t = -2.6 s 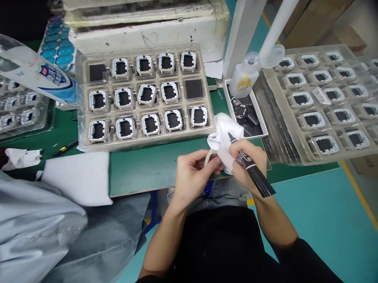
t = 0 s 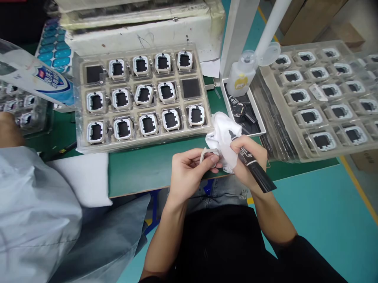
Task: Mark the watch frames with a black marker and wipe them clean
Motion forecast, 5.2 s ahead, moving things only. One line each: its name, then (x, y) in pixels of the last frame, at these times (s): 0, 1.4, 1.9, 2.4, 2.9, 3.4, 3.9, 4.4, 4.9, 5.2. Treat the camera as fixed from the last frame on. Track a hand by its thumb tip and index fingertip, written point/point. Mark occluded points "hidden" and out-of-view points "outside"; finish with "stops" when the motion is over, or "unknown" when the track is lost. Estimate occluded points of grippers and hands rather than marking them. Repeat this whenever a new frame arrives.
black marker: (254, 165) (247, 164) (246, 165) (247, 165) (243, 166) (246, 166) (249, 165) (251, 164) stops
silver watch frame: (208, 157) (206, 156) (204, 156) (204, 156) (206, 157) (207, 156) (210, 161) (64, 48) (125, 67) (150, 74)
left hand: (221, 155)/(220, 159) (219, 152)/(215, 153) (217, 152)/(214, 156) (217, 153)/(214, 156) (219, 153)/(218, 155) (218, 156)/(219, 154) (223, 162)/(222, 156) (121, 62)/(80, 54) (192, 76)/(197, 70) (192, 74)/(191, 77)
right hand: (225, 151)/(237, 160) (222, 147)/(233, 159) (217, 147)/(232, 159) (226, 150)/(233, 158) (222, 153)/(230, 160) (223, 151)/(231, 159) (228, 151)/(234, 157) stops

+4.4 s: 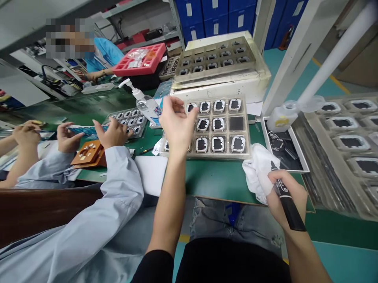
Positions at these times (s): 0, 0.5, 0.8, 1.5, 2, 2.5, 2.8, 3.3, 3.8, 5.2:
black marker: (287, 200) (289, 204) (289, 202) (296, 210) (304, 217) (296, 210) (292, 204) (292, 202) (292, 203) (284, 204)
silver watch frame: (180, 106) (201, 113) (212, 117) (235, 125) stops
silver watch frame: (191, 108) (191, 108) (191, 108) (192, 108) (211, 116) (250, 180) (249, 180) (247, 181) stops
left hand: (199, 110)/(183, 108) (238, 117)/(242, 113) (238, 116)/(237, 117) (192, 110)/(188, 110) (217, 120)/(207, 120) (256, 180)/(248, 175) (255, 181)/(250, 178) (256, 179)/(252, 177) (256, 180)/(253, 178) (254, 183)/(256, 180)
right hand: (260, 178)/(268, 188) (264, 180)/(270, 189) (263, 179)/(270, 188) (266, 186)/(273, 193) (271, 183)/(277, 194) (263, 184)/(272, 192) (261, 181)/(272, 190) (259, 178)/(271, 188) (259, 177)/(270, 189) (253, 181)/(264, 191)

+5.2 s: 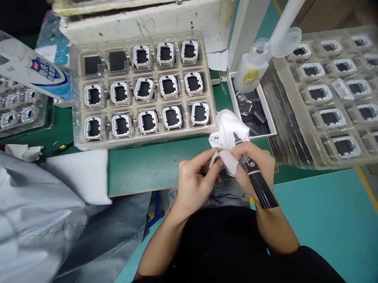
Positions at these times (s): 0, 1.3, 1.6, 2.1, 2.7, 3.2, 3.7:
black marker: (256, 176) (273, 173) (279, 174) (274, 175) (274, 170) (282, 182) hidden
white wiping cloth: (229, 136) (233, 141) (233, 141) (233, 142) (233, 141) (236, 146) hidden
silver watch frame: (216, 161) (212, 158) (210, 157) (210, 156) (210, 156) (209, 157) (210, 159)
left hand: (225, 159)/(227, 154) (220, 155)/(218, 149) (219, 154)/(217, 148) (220, 153)/(216, 146) (220, 154)/(217, 147) (220, 154)/(214, 147) (220, 158)/(217, 149)
right hand: (223, 157)/(235, 166) (241, 151)/(241, 157) (243, 156)/(244, 158) (237, 155)/(243, 150) (245, 152)/(252, 146) (256, 163)/(261, 161) unknown

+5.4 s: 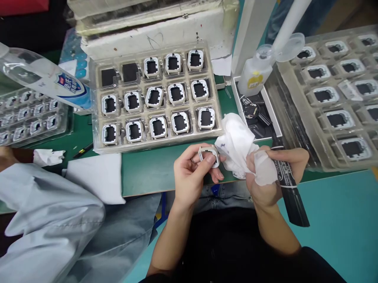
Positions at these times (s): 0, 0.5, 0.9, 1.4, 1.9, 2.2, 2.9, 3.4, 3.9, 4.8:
black marker: hidden hidden (270, 191) (256, 189) (257, 188) (258, 189) (254, 186) (253, 185) (254, 187) (263, 184)
silver watch frame: (209, 156) (210, 158) (212, 158) (210, 160) (209, 160) (209, 162) (210, 159) (208, 159) (205, 158) (170, 136)
left hand: (214, 154)/(212, 148) (217, 155)/(215, 149) (219, 157)/(218, 150) (217, 158)/(217, 153) (214, 158)/(215, 156) (215, 161)/(215, 157) (218, 156)/(215, 151) (216, 155)/(213, 151) (211, 155)/(210, 150) (181, 131)/(171, 120)

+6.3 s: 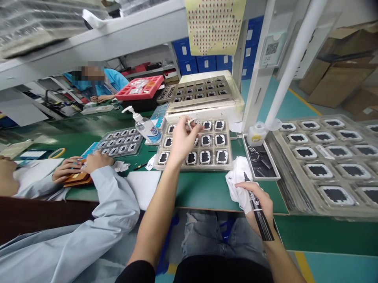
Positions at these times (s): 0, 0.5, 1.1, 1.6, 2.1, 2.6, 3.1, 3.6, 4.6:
black marker: (258, 209) (261, 211) (261, 209) (266, 210) (258, 203) (303, 246) (295, 250) (293, 244) (291, 146)
white wiping cloth: (239, 181) (241, 179) (239, 178) (239, 178) (240, 178) (248, 187) (248, 190) (252, 195) (259, 168)
silver watch frame: (193, 123) (225, 183) (223, 184) (224, 185) (225, 192) (242, 208) (241, 238) (240, 256) (211, 205)
left hand: (198, 127)/(197, 126) (234, 183)/(234, 181) (233, 186)/(232, 183) (233, 185)/(233, 184) (234, 192)/(235, 190) (249, 210)/(252, 204) (251, 237)/(248, 229) (249, 256)/(249, 246) (217, 202)/(216, 199)
right hand: (240, 189)/(235, 189) (242, 191)/(238, 185) (241, 195)/(244, 194) (243, 189)/(254, 197) (244, 187)/(253, 191) (271, 214)/(294, 231) (271, 229)/(281, 233) (283, 229)/(286, 217) (282, 127)/(286, 127)

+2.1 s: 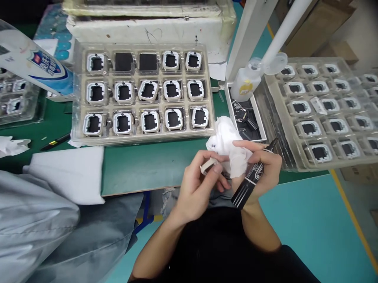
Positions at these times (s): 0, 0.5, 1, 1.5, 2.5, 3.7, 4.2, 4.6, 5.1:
black marker: (253, 177) (296, 214) (277, 209) (276, 205) (311, 95) (276, 66) (276, 62) (278, 96) (282, 162)
white wiping cloth: (229, 146) (237, 156) (235, 158) (240, 164) (254, 130) (245, 120) (243, 118) (244, 127) (248, 150)
silver watch frame: (209, 166) (230, 181) (229, 213) (229, 234) (191, 192) (192, 182) (197, 171) (181, 168) (219, 143)
left hand: (222, 165)/(221, 162) (238, 183)/(241, 175) (238, 208)/(237, 204) (237, 227)/(240, 225) (200, 182)/(198, 179) (200, 176)/(204, 171) (206, 165)/(205, 165) (196, 160)/(194, 158) (230, 138)/(225, 130)
right hand: (233, 156)/(247, 163) (261, 183)/(287, 200) (254, 192)/(266, 197) (267, 191)/(273, 182) (310, 57)/(320, 56) (270, 67)/(288, 48) (270, 66)/(290, 47) unknown

